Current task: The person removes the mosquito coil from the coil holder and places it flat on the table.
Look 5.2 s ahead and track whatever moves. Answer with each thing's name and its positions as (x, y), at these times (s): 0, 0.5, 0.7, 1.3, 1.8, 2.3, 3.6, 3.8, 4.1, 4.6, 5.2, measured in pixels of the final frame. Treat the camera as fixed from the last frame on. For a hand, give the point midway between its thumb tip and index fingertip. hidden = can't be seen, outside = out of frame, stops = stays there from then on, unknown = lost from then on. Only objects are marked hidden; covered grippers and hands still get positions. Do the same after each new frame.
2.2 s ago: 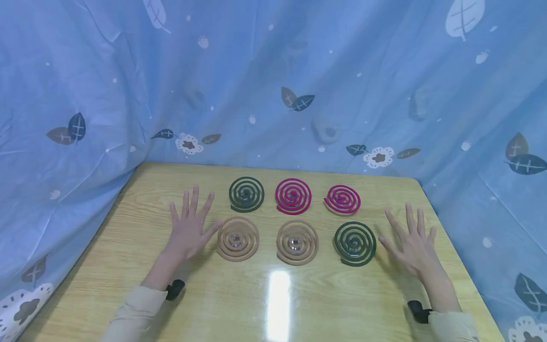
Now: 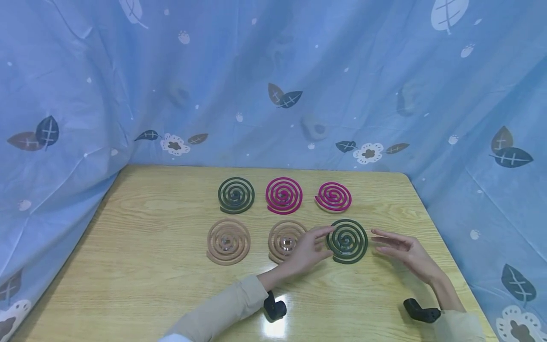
dark green mosquito coil: (347, 241) (347, 241) (347, 241) (349, 242) (348, 242) (350, 241) (366, 242) (369, 244) (373, 247) (380, 251) (380, 255)
left hand: (337, 241) (336, 240) (336, 240) (335, 240) (335, 238) (337, 238) (353, 242) (356, 243) (359, 248) (367, 251) (366, 254)
right hand: (381, 241) (378, 240) (376, 239) (369, 240) (369, 242) (371, 242) (391, 245) (393, 247) (397, 251) (405, 255) (404, 258)

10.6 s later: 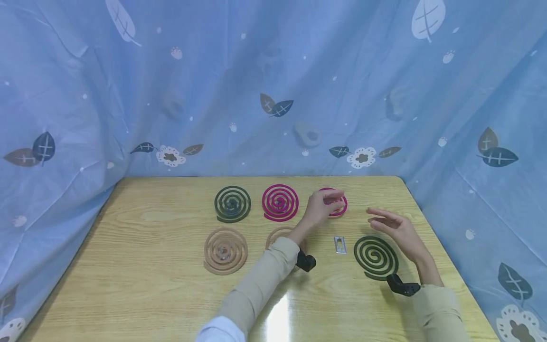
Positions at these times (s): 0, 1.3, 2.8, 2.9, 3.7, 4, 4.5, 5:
smaller magenta mosquito coil: (332, 202) (330, 202) (336, 200) (336, 200) (342, 201) (346, 201) (354, 203) (361, 208)
left hand: (346, 198) (324, 194) (324, 194) (324, 195) (330, 197) (335, 198) (342, 200) (349, 206)
right hand: (373, 218) (351, 205) (353, 202) (354, 203) (361, 204) (364, 205) (373, 207) (380, 212)

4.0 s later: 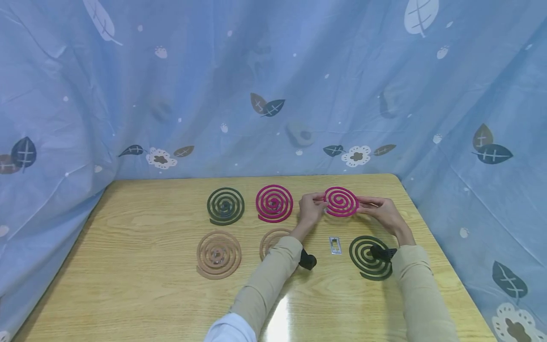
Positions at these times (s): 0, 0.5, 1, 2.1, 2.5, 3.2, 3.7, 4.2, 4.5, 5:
smaller magenta mosquito coil: (341, 201) (349, 203) (355, 208) (355, 213) stops
left hand: (329, 199) (337, 200) (344, 206) (344, 213) (343, 210) (342, 209) (359, 216) (345, 236) (325, 244) (276, 249)
right hand: (359, 205) (368, 207) (375, 211) (374, 216) (373, 213) (372, 212) (372, 214) (354, 238) (341, 248) (321, 256)

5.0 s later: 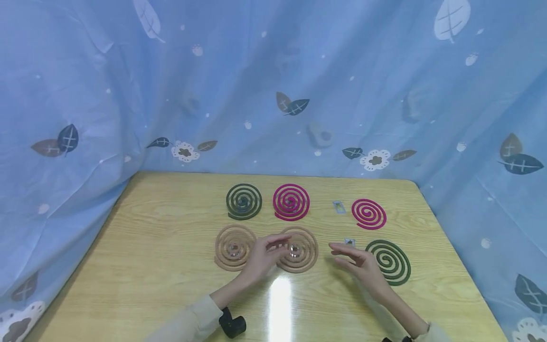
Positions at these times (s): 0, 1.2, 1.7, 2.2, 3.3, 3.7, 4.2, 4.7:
tan mosquito coil: (296, 250) (297, 251) (298, 249) (301, 251) (321, 279) (327, 278) (328, 267) (327, 261)
left hand: (292, 245) (281, 245) (282, 243) (283, 249) (306, 279) (312, 279) (314, 268) (313, 261)
right hand: (336, 255) (317, 252) (319, 250) (324, 252) (345, 280) (350, 281) (349, 273) (348, 267)

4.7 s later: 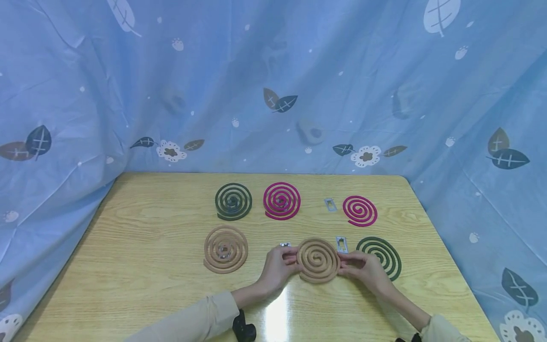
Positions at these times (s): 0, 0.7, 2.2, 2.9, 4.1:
left hand: (304, 261) (300, 259) (289, 237) (276, 199) (270, 198)
right hand: (340, 267) (337, 262) (331, 246) (309, 208) (300, 201)

